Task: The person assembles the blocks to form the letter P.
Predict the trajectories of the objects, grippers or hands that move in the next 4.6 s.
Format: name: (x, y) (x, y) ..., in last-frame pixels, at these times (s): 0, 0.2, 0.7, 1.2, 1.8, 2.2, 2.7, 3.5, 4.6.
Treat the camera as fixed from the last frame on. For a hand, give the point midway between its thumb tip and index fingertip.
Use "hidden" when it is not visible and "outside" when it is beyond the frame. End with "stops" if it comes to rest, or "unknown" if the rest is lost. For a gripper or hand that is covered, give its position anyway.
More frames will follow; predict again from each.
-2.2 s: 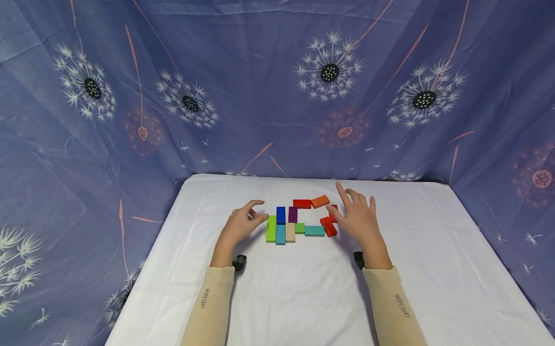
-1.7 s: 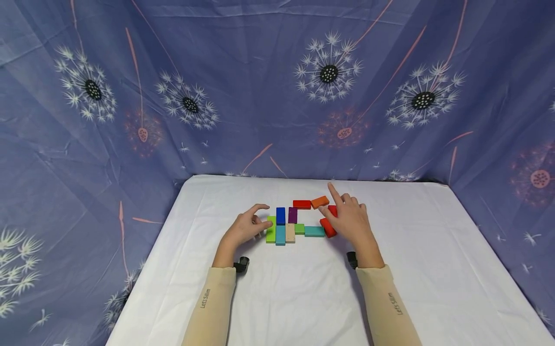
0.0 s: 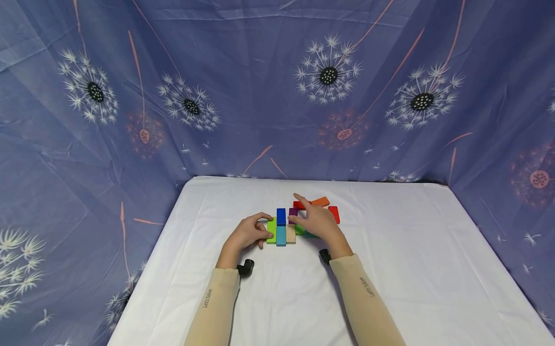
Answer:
dark blue block: (281, 217) (281, 217) (281, 217) (281, 217) (283, 215) (283, 217) (283, 214) (278, 206) (275, 210)
right hand: (291, 207) (287, 211) (284, 216) (283, 217) (285, 217) (284, 218) (284, 214) (280, 208) (276, 211)

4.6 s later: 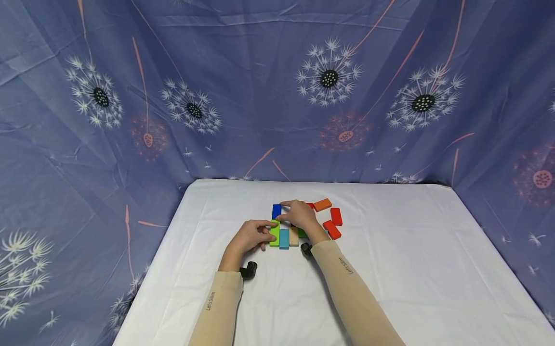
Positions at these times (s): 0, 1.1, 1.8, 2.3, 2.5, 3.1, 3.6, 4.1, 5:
right hand: (278, 212) (278, 213) (284, 208) (294, 211) (295, 214) (297, 218) (298, 219) (298, 218) (295, 211)

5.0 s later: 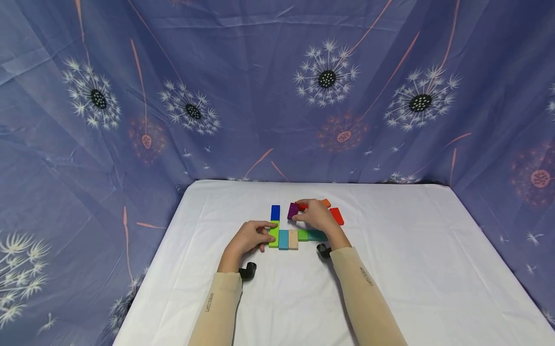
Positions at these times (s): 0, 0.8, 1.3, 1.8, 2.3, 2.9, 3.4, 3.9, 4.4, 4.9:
purple block: (293, 210) (287, 203) (282, 198) (279, 196) stops
right hand: (294, 212) (287, 203) (282, 198) (279, 196) (278, 197) (278, 198) (278, 196) (280, 195) (287, 212) (288, 228)

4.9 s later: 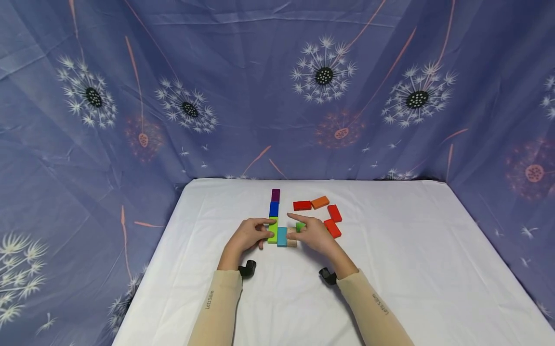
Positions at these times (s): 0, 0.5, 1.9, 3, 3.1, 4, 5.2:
light blue block: (282, 236) (282, 236) (283, 237) (275, 250) stops
right hand: (286, 226) (283, 235) (283, 239) (275, 253) (275, 254) (273, 255) (282, 243)

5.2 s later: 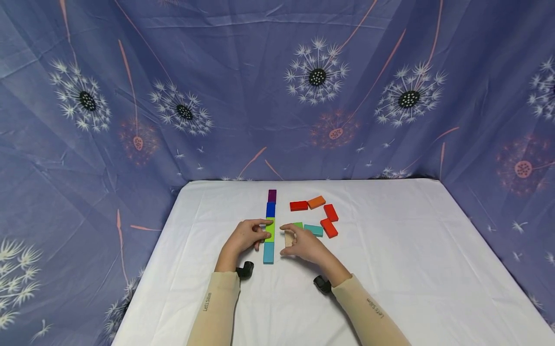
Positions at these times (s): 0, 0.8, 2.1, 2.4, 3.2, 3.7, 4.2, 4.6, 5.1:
plain wooden block: (289, 238) (290, 238) (280, 244) (276, 250) (269, 264) (268, 271) stops
right hand: (279, 243) (289, 240) (280, 247) (276, 253) (270, 269) (267, 276) stops

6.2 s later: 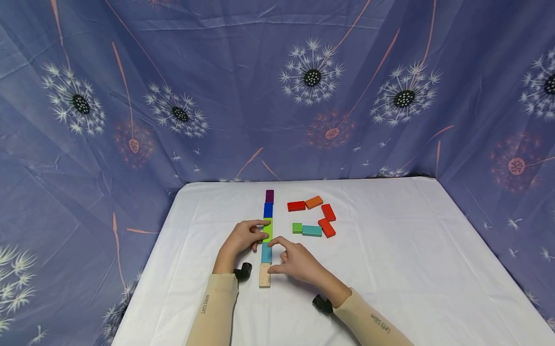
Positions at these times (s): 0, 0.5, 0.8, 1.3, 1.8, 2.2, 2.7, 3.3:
right hand: (267, 262) (276, 244) (284, 232) (296, 216) (300, 206) stops

